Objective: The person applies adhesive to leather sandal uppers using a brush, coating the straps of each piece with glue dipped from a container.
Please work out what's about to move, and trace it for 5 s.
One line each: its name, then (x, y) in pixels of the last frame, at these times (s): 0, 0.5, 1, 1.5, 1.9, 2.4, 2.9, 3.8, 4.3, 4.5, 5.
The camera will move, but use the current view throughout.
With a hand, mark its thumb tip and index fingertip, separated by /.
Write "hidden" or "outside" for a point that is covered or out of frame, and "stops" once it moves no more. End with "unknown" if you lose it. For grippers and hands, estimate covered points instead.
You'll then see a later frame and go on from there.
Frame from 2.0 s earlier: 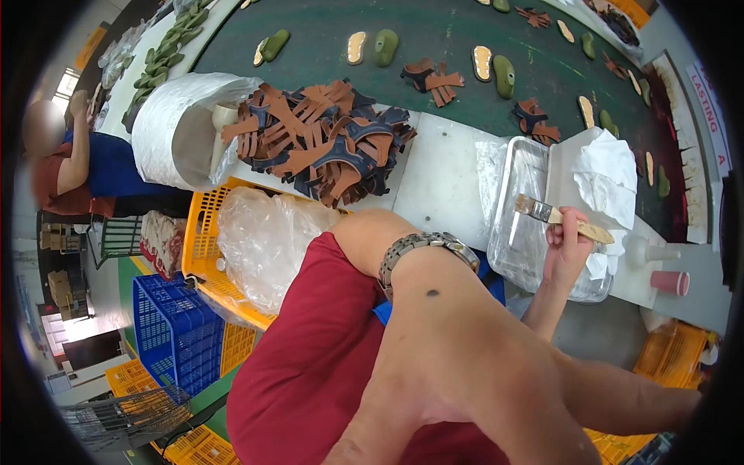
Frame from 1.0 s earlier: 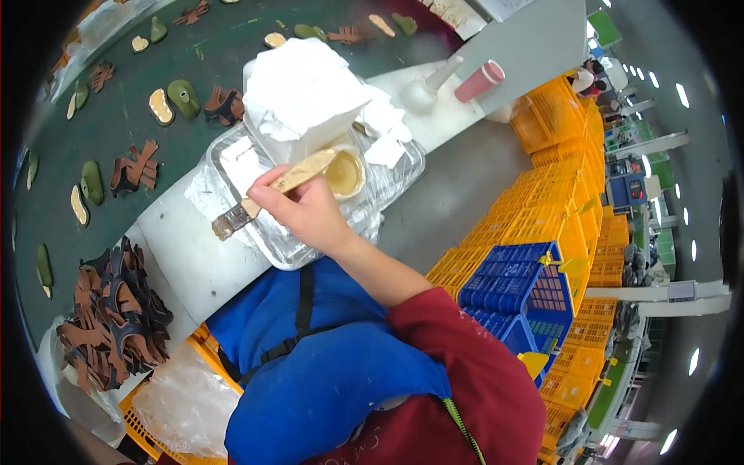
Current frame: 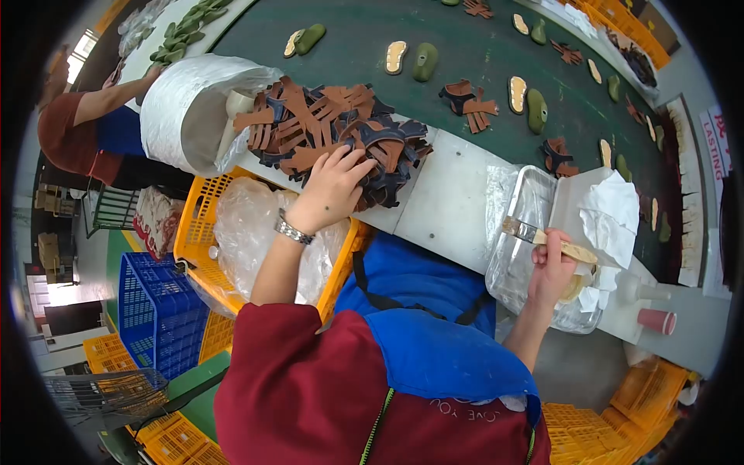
wooden-handled glue brush: (549, 241) (555, 240) (569, 233) (591, 272) (596, 278) (597, 282) (594, 263) (605, 286) (596, 300) (599, 309) (576, 314)
brown and navy leather sandal upper: (358, 142) (316, 86) (497, 183) (547, 195) (551, 197) (561, 201) (518, 220) (492, 224) (480, 228) (480, 226) (473, 235)
left hand: (354, 184)/(371, 159) (312, 88)/(308, 68) (489, 162)/(491, 152) (533, 254)/(548, 235) (525, 270)/(540, 254) (536, 256)/(555, 237) (517, 166)/(529, 170) (517, 217)/(513, 227) (518, 236)/(523, 222) (516, 233)/(522, 218) (510, 242)/(516, 229)
right hand: (554, 234)/(549, 233) (564, 235)/(557, 230) (542, 239)/(558, 210) (583, 261)/(589, 250) (586, 272)/(596, 259) (587, 275)/(598, 264) (577, 269)/(588, 251) (614, 288)/(608, 274) (599, 295)/(591, 295) (601, 303)/(592, 305) (587, 307)/(576, 307)

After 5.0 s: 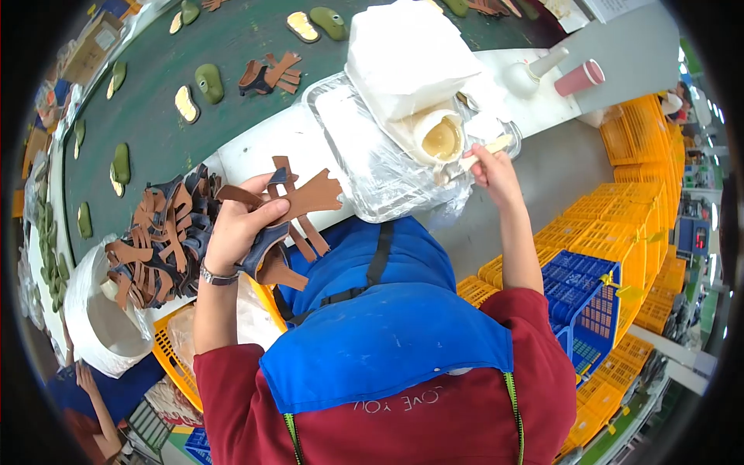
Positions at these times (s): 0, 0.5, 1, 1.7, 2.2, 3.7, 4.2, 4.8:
wooden-handled glue brush: (474, 159) (404, 137) (392, 147) (360, 149) (355, 139) (343, 108) (330, 114) (374, 108)
brown and navy leather sandal upper: (285, 215) (324, 244) (327, 252) (318, 263) (313, 267) (281, 210) (282, 219) (278, 209)
left hand: (287, 204)/(293, 181) (326, 233)/(329, 206) (328, 238)/(332, 213) (321, 214)/(337, 222) (321, 225)/(339, 225) (283, 201)/(293, 197) (277, 214)/(283, 174) (272, 206)/(273, 164)
right hand: (478, 143)/(468, 153) (397, 126)/(383, 137) (369, 158)/(364, 161) (340, 158)/(341, 160) (334, 149)/(337, 148) (333, 113)/(328, 106) (317, 112)/(312, 114) (364, 95)/(352, 106)

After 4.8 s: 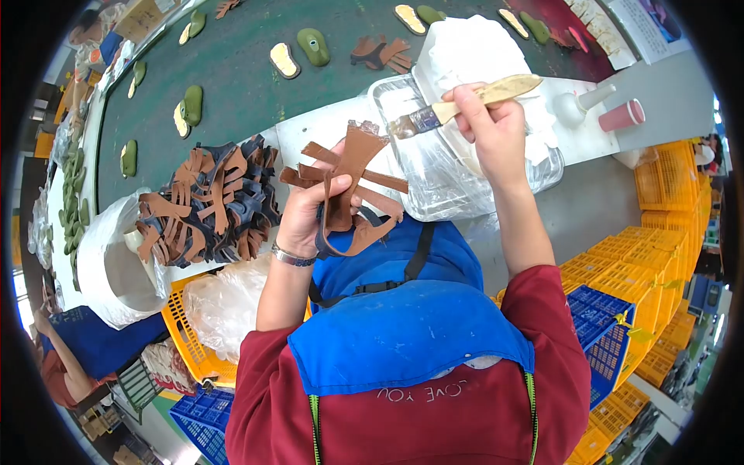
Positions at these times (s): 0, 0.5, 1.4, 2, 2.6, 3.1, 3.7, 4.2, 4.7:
wooden-handled glue brush: (460, 107) (462, 102) (453, 124) (465, 139) (429, 153) (465, 123) (409, 113) (383, 122) (399, 141)
brown and navy leather sandal upper: (346, 184) (329, 172) (330, 177) (327, 174) (328, 178) (331, 174) (357, 158) (301, 125) (303, 130)
left hand: (344, 178)/(347, 142) (323, 161)/(344, 141) (319, 160)/(342, 133) (314, 157)/(345, 140) (315, 164)/(344, 151) (320, 160)/(343, 154) (301, 162)/(358, 153) (319, 164)/(304, 145) (331, 164)/(302, 136)
right hand: (456, 93)/(441, 101) (472, 85)/(453, 92) (450, 110)/(438, 114) (463, 127)/(451, 130) (418, 148)/(417, 149) (452, 118)/(446, 110) (391, 125)/(397, 112) (374, 136)/(373, 119) (393, 130)/(389, 134)

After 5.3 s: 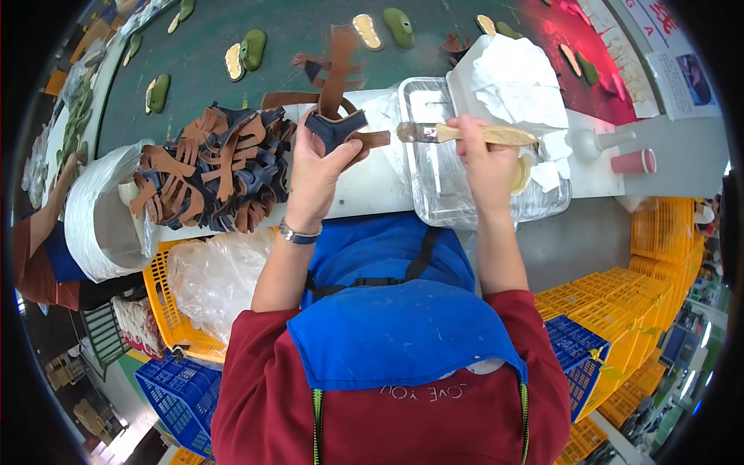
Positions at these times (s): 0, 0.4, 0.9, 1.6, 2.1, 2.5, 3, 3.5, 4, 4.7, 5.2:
wooden-handled glue brush: (463, 134) (499, 118) (471, 93) (439, 98) (511, 123) (494, 128) (478, 127) (490, 124) (397, 139) (358, 110) (409, 107)
brown and navy leather sandal upper: (332, 102) (313, 122) (353, 180) (366, 197) (336, 48) stops
brown and navy leather sandal upper: (232, 155) (232, 155) (232, 155) (232, 155) (232, 155) (232, 155) (233, 149) (171, 99) (368, 136) (319, 139) (352, 141)
left hand: (357, 143)/(336, 110) (297, 120)/(290, 106) (341, 140)/(347, 148) (356, 149)/(363, 160) (294, 80)/(280, 63) (281, 168)/(268, 137) (228, 180)/(217, 167) (169, 142)/(163, 136) (343, 152)/(350, 144) (252, 175)/(285, 150) (323, 151)/(346, 137)
right hand: (463, 120)/(451, 123) (519, 130)/(509, 111) (493, 84)/(467, 79) (442, 89)/(430, 90) (525, 116)/(509, 113) (510, 122)/(496, 118) (494, 120)/(478, 115) (501, 124)/(491, 116) (379, 158)/(380, 147) (328, 110)/(340, 96) (381, 113)/(394, 104)

